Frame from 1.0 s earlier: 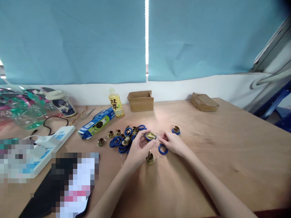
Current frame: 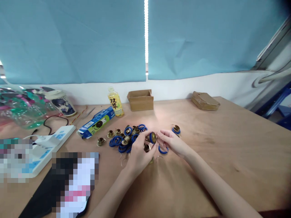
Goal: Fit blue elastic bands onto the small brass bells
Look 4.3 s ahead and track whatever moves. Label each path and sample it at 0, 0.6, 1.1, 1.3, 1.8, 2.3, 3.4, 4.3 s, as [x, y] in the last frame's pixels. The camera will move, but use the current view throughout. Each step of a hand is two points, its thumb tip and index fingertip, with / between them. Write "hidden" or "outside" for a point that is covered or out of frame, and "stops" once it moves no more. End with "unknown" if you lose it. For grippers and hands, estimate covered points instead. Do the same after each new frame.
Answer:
left hand: [155, 143]/[154, 132] [152, 143]/[153, 132] [153, 143]/[154, 133] [154, 144]/[153, 132] [155, 142]/[156, 136] [155, 142]/[158, 134] [158, 146]/[157, 133] [153, 149]/[157, 139]
right hand: [157, 132]/[161, 141] [155, 134]/[157, 140] [153, 137]/[158, 143] [154, 136]/[156, 142] [154, 133]/[156, 139] [154, 135]/[156, 140] [156, 136]/[157, 133] [154, 145]/[153, 141]

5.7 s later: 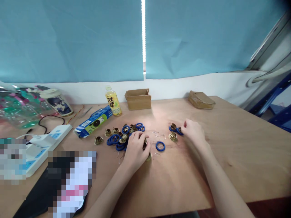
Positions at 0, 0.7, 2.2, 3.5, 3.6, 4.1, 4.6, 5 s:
small brass bell: hidden hidden [143, 135] [150, 134] stops
blue elastic band: [160, 146] hidden [159, 129] [148, 132] [148, 133] [148, 131] [149, 133] [149, 134]
left hand: [148, 141]/[150, 140] [138, 134]/[141, 133] [151, 135]/[147, 129] [148, 135]/[150, 128] [147, 134]/[150, 127] [149, 133]/[150, 130] [149, 135]/[149, 128] [151, 137]/[152, 128]
right hand: [186, 128]/[184, 128] [147, 141]/[143, 140] [156, 132]/[160, 130] [149, 139]/[145, 130] [149, 139]/[146, 129] [150, 135]/[149, 130] [153, 136]/[149, 130] [155, 138]/[150, 130]

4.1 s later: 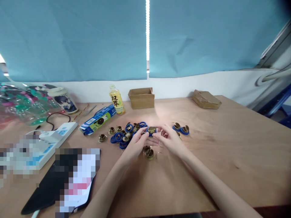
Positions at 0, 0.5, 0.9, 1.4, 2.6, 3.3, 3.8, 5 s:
left hand: [152, 132]/[153, 129] [153, 134]/[152, 127] [155, 136]/[156, 127] [151, 133]/[157, 127] [154, 133]/[153, 128] [155, 135]/[151, 126] [154, 135]/[150, 126] [154, 139]/[153, 128]
right hand: [154, 134]/[152, 129] [157, 135]/[153, 129] [159, 137]/[154, 128] [159, 131]/[155, 130] [155, 134]/[153, 134] [161, 135]/[161, 136] [163, 129]/[162, 132] [155, 131]/[157, 135]

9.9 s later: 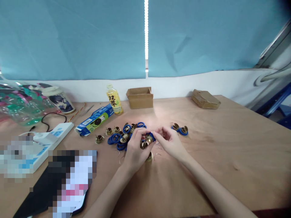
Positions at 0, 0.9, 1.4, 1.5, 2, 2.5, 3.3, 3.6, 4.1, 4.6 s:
small brass bell: [149, 139] [151, 136] [151, 137] [150, 136] [152, 132] [169, 122] [185, 126] [191, 128] stops
blue elastic band: [151, 136] [151, 132] [151, 131] [150, 131] [150, 130] [167, 122] hidden hidden [191, 131] [191, 131]
small brass bell: [176, 136] [176, 136] [176, 136] [176, 136] [176, 136] [176, 136] [176, 136] [175, 139] [159, 142] [137, 129]
left hand: [152, 140]/[151, 133] [147, 139]/[153, 129] [150, 133]/[147, 133] [149, 132]/[146, 132] [149, 133]/[143, 132] [149, 137]/[150, 137] [147, 140]/[148, 140] [144, 136]/[147, 136] [157, 146]/[160, 134] [140, 131]/[139, 124]
right hand: [154, 133]/[156, 137] [157, 134]/[151, 132] [155, 135]/[151, 131] [156, 135]/[156, 134] [155, 136]/[154, 137] [173, 121]/[171, 122] [192, 121]/[192, 121] [175, 131]/[179, 137] [157, 132]/[167, 140] [146, 140]/[142, 139]

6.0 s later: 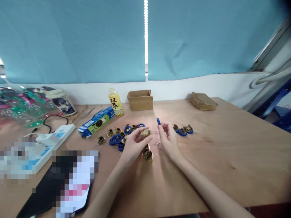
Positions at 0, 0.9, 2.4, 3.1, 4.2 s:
small brass bell: [145, 133] [149, 133] [149, 133] [150, 134] [151, 138]
blue elastic band: [159, 122] [148, 133] [150, 132] [150, 133] [152, 138]
left hand: [153, 137]/[149, 129] [153, 141]/[149, 129] [151, 134]/[150, 128] [151, 136]/[150, 128] [151, 134]/[151, 135]
right hand: [160, 127]/[159, 128] [151, 139]/[150, 134] [154, 131]/[147, 129] [155, 134]/[149, 134] [153, 132]/[156, 142]

